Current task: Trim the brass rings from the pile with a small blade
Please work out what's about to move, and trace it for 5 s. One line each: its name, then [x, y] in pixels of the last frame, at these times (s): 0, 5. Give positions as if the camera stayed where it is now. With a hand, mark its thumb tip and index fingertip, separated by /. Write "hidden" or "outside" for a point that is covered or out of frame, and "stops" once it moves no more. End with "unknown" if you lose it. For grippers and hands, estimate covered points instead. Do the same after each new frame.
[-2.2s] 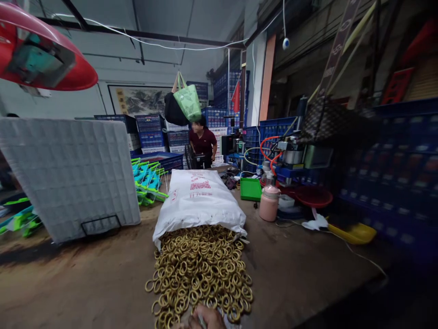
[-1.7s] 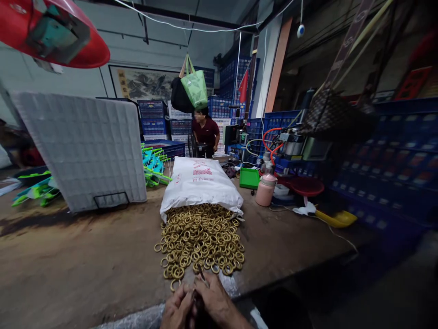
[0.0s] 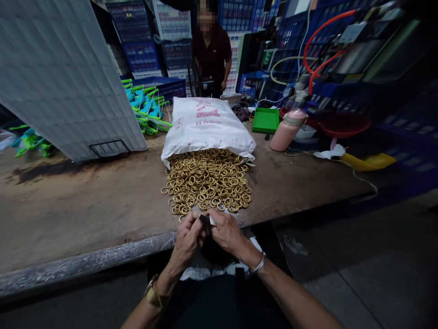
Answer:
small trimming blade: [207, 220] [204, 195]
right hand: [216, 225]/[204, 220] [195, 199]/[194, 201]

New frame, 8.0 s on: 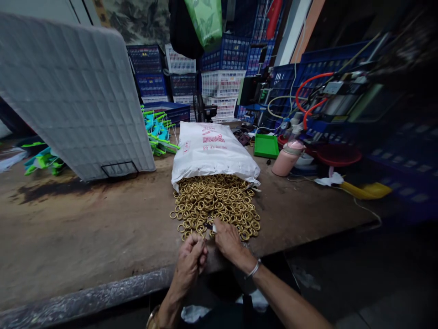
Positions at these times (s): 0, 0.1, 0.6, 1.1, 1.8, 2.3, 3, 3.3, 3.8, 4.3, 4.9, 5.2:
small trimming blade: [211, 226] [215, 221] [213, 224] [212, 230] [213, 226] [213, 225] [218, 228] [214, 240] [216, 234] stops
handful of brass rings: [203, 241] [203, 242] [192, 255] [200, 242] [199, 247] [203, 243] [199, 256] [201, 253] [204, 255] [206, 253] [205, 255] [205, 250]
left hand: [203, 237]/[202, 243] [201, 238]/[202, 243] [196, 236]/[196, 237] [202, 240]/[199, 241] [200, 237]/[198, 234] [203, 235]/[206, 245] [203, 238]/[204, 240] [204, 242]/[206, 250] [205, 245]/[206, 243] stops
right hand: [221, 232]/[214, 228] [224, 226]/[218, 224] [207, 224]/[206, 228] [203, 230]/[203, 237] [205, 227]/[204, 232] [205, 230]/[204, 234] [208, 229]/[207, 233] [203, 242]/[202, 241] [208, 238]/[208, 244] [207, 236]/[210, 246] [207, 238]/[208, 245] [209, 236]/[208, 243]

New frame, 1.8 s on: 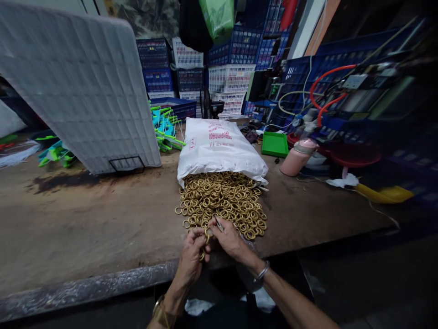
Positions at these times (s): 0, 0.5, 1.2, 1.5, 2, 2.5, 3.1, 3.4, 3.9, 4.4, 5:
small trimming blade: [219, 224] [218, 223] [224, 226] [220, 237] [221, 232] [219, 229] [221, 229] [222, 229] [213, 243] [214, 235] [314, 306]
handful of brass rings: [205, 244] [208, 239] [204, 252] [206, 250] [209, 252] [211, 250] [210, 252] [210, 247] [207, 249] [213, 252] [201, 264]
left hand: [206, 234]/[203, 231] [209, 232]/[211, 242] [209, 235]/[209, 237] [209, 239]/[211, 247] [211, 242]/[211, 240] [213, 242]/[211, 243] [212, 242]/[212, 243] [212, 242]/[210, 243] [210, 239]/[209, 240] [213, 246]/[213, 249] [207, 247]/[206, 250]
right hand: [210, 224]/[209, 229] [211, 227]/[209, 230] [214, 226]/[212, 230] [209, 239]/[207, 238] [213, 235]/[213, 241] [212, 233]/[215, 243] [212, 235]/[213, 242] [214, 233]/[213, 240] [223, 250]/[216, 248] [222, 242]/[217, 238] [309, 311]/[304, 311]

